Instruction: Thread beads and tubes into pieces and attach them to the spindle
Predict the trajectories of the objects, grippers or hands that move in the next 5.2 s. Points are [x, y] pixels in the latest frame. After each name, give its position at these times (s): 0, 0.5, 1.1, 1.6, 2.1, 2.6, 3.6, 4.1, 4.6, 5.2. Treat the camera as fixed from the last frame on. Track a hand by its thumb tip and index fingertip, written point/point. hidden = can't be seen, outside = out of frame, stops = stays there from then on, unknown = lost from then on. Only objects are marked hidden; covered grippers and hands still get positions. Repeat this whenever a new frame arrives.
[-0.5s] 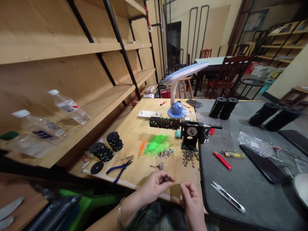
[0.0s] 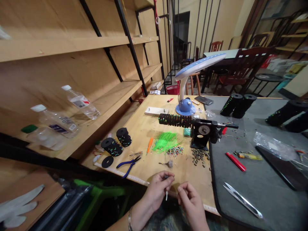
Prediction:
small grey threading tool with white tip: [167, 183] [165, 184] [165, 183] [165, 183] [165, 181] [167, 180] [156, 196] hidden hidden [154, 184]
left hand: [175, 178]/[173, 177] [171, 177]/[169, 174] [171, 176]/[168, 174] [170, 177]/[169, 174] [169, 180]/[171, 174] [173, 180]/[173, 178] [168, 197]/[162, 200] unknown
right hand: [178, 186]/[179, 193] [172, 181]/[174, 190] [171, 180]/[173, 189] [171, 180]/[172, 189] [173, 178]/[172, 185] [175, 181]/[173, 186] [172, 185]/[174, 182] [178, 152]/[174, 151] [177, 153]/[167, 149] [167, 194]/[166, 201]

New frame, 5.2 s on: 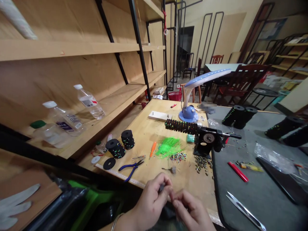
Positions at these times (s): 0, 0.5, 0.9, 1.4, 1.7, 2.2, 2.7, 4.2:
small grey threading tool with white tip: [163, 189] [168, 195] [171, 201] [174, 201] [176, 197] [176, 196] [175, 200] [174, 199]
left hand: [172, 185]/[171, 192] [175, 199]/[173, 198] [179, 212]/[172, 179] [179, 215]/[177, 182] [179, 202]/[176, 205] [181, 200]/[177, 201] [179, 204]/[176, 206] [181, 200]/[177, 204]
right hand: [175, 200]/[172, 208] [184, 195]/[183, 202] [180, 197]/[179, 205] [179, 198]/[177, 205] [181, 198]/[179, 205] [183, 198]/[182, 205] [182, 198]/[182, 206] [179, 199]/[179, 207]

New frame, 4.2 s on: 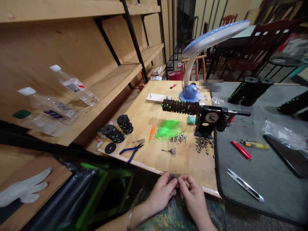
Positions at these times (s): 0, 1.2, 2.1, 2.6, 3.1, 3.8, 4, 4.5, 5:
small grey threading tool with white tip: [174, 177] [165, 174] [166, 174] [168, 177] [171, 178] [170, 178] [170, 177] [167, 173] [156, 161]
left hand: [180, 178]/[177, 181] [167, 176]/[168, 178] [169, 176]/[169, 179] [170, 179]/[171, 181] [175, 181]/[173, 183] [176, 180]/[172, 183] [176, 180]/[172, 183] [173, 174]/[172, 174] [164, 166]/[162, 159]
right hand: [178, 178]/[178, 183] [174, 186]/[175, 192] [174, 185]/[175, 191] [173, 180]/[172, 183] [178, 175]/[178, 180] [177, 176]/[178, 181] [177, 176]/[177, 181] [174, 181]/[176, 187] [184, 174]/[186, 181]

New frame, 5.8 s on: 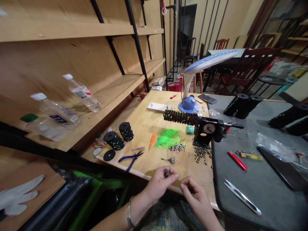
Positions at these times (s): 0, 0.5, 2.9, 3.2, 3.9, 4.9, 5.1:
small grey threading tool with white tip: [167, 173] [168, 176] [159, 160] stops
thin metal needle with orange bead: hidden hidden [139, 142] [144, 152] [174, 180] [174, 193] [174, 188]
left hand: [180, 175]/[175, 179] [179, 175]/[176, 181] [135, 144]/[141, 144] [147, 151]/[149, 153] [176, 181]/[174, 183] [182, 186]/[177, 187] [181, 184]/[177, 186]
right hand: [181, 184]/[182, 191] [182, 176]/[179, 165] unknown

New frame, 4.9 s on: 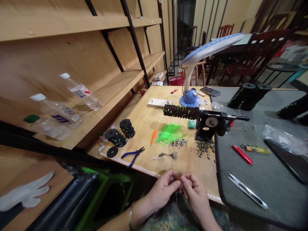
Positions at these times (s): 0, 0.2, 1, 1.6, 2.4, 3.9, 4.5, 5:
thin metal needle with orange bead: [176, 188] [176, 183] [178, 178] [177, 181] [176, 177] stops
left hand: [184, 181]/[178, 181] [183, 179]/[178, 181] [183, 176]/[178, 178] [185, 178]/[180, 180] [181, 177]/[178, 180] [176, 180]/[173, 180] [177, 181]/[175, 181] [180, 180]/[177, 181]

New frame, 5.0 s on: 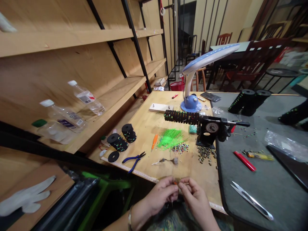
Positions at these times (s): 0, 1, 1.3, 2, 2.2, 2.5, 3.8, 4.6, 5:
left hand: [180, 187]/[178, 187] [179, 182]/[176, 186] [178, 180]/[174, 185] [176, 179]/[174, 183] [176, 180]/[174, 184] [177, 180]/[174, 184] [177, 181]/[174, 185] [178, 180]/[174, 186] [175, 180]/[173, 182]
right hand: [180, 183]/[179, 187] [184, 177]/[185, 182] [183, 179]/[185, 186] [178, 181]/[180, 190] [178, 181]/[179, 189] [177, 181]/[179, 190] [178, 179]/[180, 188] [180, 179]/[179, 184] [179, 181]/[180, 188]

